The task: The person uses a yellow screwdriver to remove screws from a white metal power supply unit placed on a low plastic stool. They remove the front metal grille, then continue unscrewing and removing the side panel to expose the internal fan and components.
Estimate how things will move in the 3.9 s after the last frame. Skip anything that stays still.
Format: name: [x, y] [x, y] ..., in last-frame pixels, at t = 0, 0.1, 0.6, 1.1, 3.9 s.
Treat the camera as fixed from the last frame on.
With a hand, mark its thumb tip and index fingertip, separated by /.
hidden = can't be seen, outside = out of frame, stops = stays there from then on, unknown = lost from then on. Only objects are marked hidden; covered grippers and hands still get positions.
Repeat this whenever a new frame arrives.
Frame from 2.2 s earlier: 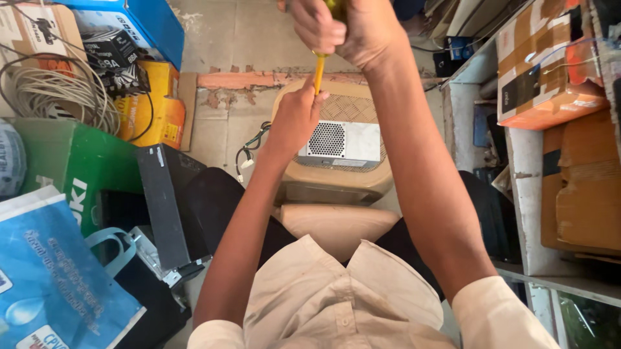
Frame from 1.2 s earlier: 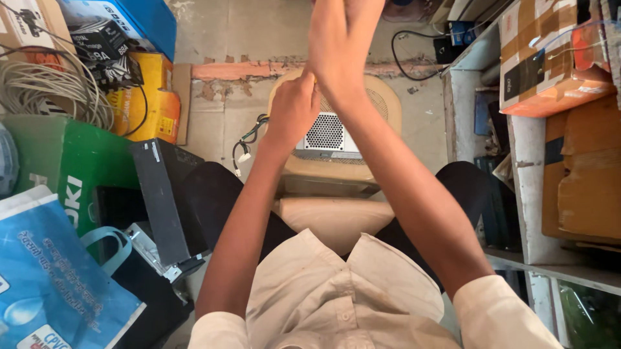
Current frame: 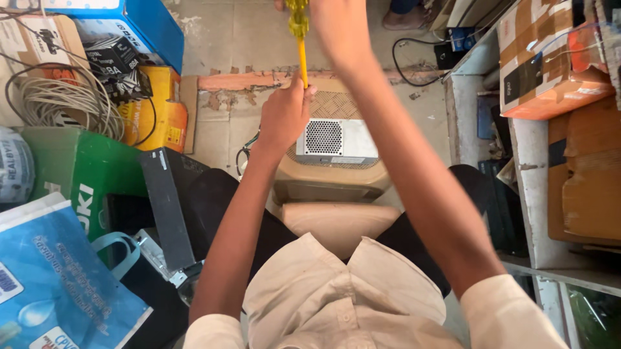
yellow screwdriver: [301, 44] [308, 84] [303, 56] [301, 67] [308, 49]
left hand: [314, 90]/[304, 80] [312, 97]/[305, 86] [315, 94]/[302, 78] [314, 97]/[302, 88] [321, 76]/[314, 69]
right hand: outside/[297, 7] outside/[304, 20] outside/[296, 28] [277, 1]/[293, 33] [295, 20]/outside

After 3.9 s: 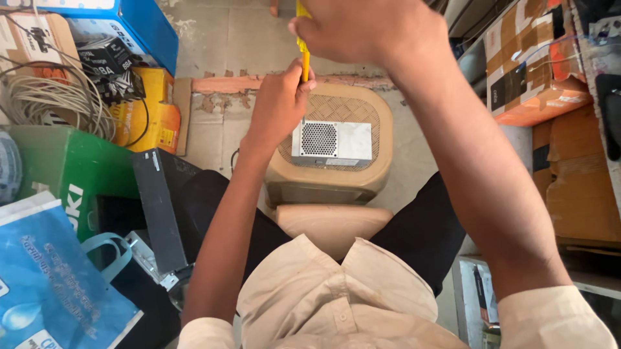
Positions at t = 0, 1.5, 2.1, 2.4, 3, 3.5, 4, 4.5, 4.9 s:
yellow screwdriver: [305, 53] [311, 61] [321, 59] [316, 60] [315, 62] [294, 59] [266, 76] [163, 155] [169, 185]
left hand: [316, 81]/[309, 74] [305, 89]/[312, 82] [311, 87]/[315, 73] [317, 91]/[315, 82] [308, 95]/[312, 85] [300, 94]/[297, 82] [283, 98]/[284, 87] [215, 146]/[205, 140] [205, 175]/[194, 172]
right hand: [293, 25]/[301, 6] [296, 45]/[285, 6] [317, 33]/[319, 12] [309, 43]/[315, 3] [319, 43]/[329, 16] [327, 100]/[326, 82] [303, 127]/[306, 118] [306, 126]/[307, 121] [320, 117]/[317, 110]

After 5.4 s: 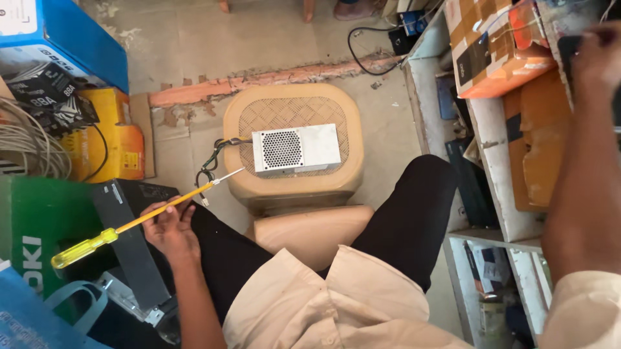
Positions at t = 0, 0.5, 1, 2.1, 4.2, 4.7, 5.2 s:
yellow screwdriver: [146, 217] [139, 222] [136, 227] [118, 159] [312, 47] [310, 53] [309, 61]
left hand: [171, 205]/[160, 203] [166, 209]/[155, 207] [162, 213]/[151, 212] [172, 157]/[163, 151] [306, 92]/[301, 83] [260, 185]/[267, 186] [239, 183]/[256, 183]
right hand: [585, 38]/[586, 25] [586, 57]/[592, 43] [586, 51]/[595, 38] [544, 61]/[540, 43] outside/[341, 8] outside/[338, 11] outside/[341, 13]

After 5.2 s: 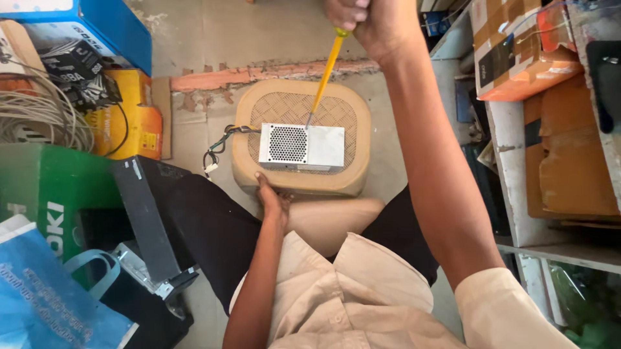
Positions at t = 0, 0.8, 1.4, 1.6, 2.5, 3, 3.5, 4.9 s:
yellow screwdriver: [337, 47] [313, 44] [325, 64] [320, 56] [308, 41] [322, 53] [325, 57] [314, 57]
left hand: [254, 169]/[270, 171] [312, 65]/[312, 37] [334, 79]/[324, 70] [329, 77]/[325, 71] [321, 70]/[312, 64] [326, 79]/[321, 69] [329, 79]/[322, 67] [321, 88]/[314, 58]
right hand: outside outside/[306, 5] outside/[350, 25] outside/[331, 24] outside outside outside/[333, 8] outside

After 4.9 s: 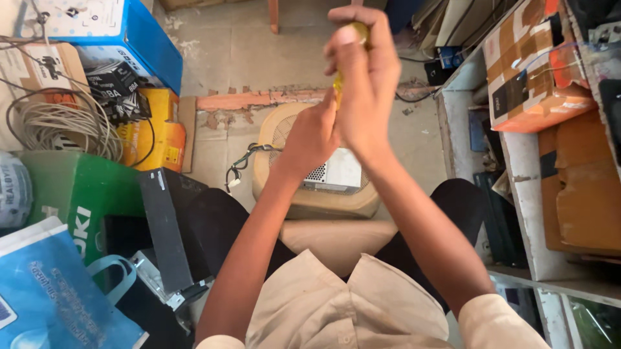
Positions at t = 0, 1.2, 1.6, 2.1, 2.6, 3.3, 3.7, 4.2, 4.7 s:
yellow screwdriver: [339, 87] [348, 95] [341, 103] [353, 80] [341, 85] [348, 90] [336, 92] [229, 119] [212, 197]
left hand: [342, 114]/[337, 87] [349, 111]/[342, 95] [343, 117]/[340, 94] [349, 110]/[343, 100] [338, 109]/[335, 103] [340, 116]/[342, 107] [335, 120]/[333, 106] [274, 143]/[271, 133] [227, 200]/[223, 194]
right hand: [347, 31]/[338, 35] [365, 19]/[361, 56] [344, 18]/[345, 52] [374, 11]/[365, 20] [360, 31]/[333, 35] [357, 59]/[378, 37] [371, 101]/[374, 94] [325, 153]/[330, 147] [328, 148]/[330, 146]

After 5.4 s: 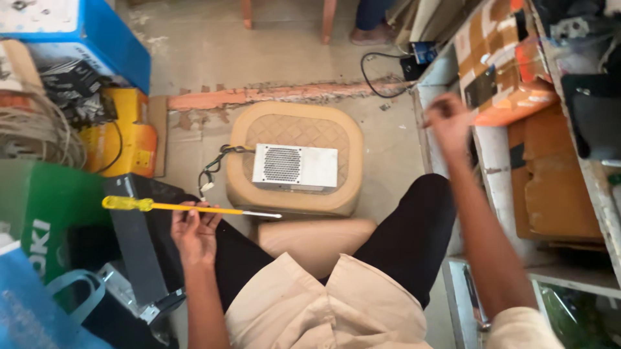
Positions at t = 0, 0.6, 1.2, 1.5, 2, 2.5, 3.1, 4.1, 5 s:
yellow screwdriver: [189, 207] [169, 219] [166, 222] [171, 219] [193, 207] [403, 107] outside [619, 167] hidden
left hand: [194, 211]/[191, 204] [171, 220]/[168, 215] [167, 224]/[164, 218] [173, 222]/[169, 216] [215, 213]/[211, 208] [260, 207]/[264, 206] [257, 201]/[259, 203] [261, 201]/[263, 198] [265, 202]/[267, 200]
right hand: [429, 107]/[432, 104] [592, 94]/[591, 88] [593, 98]/[596, 84] [558, 95]/[561, 84] [281, 229]/[275, 205] [404, 176]/[397, 173] [594, 150]/[614, 161] [554, 166]/[605, 173] [289, 186]/[292, 158]

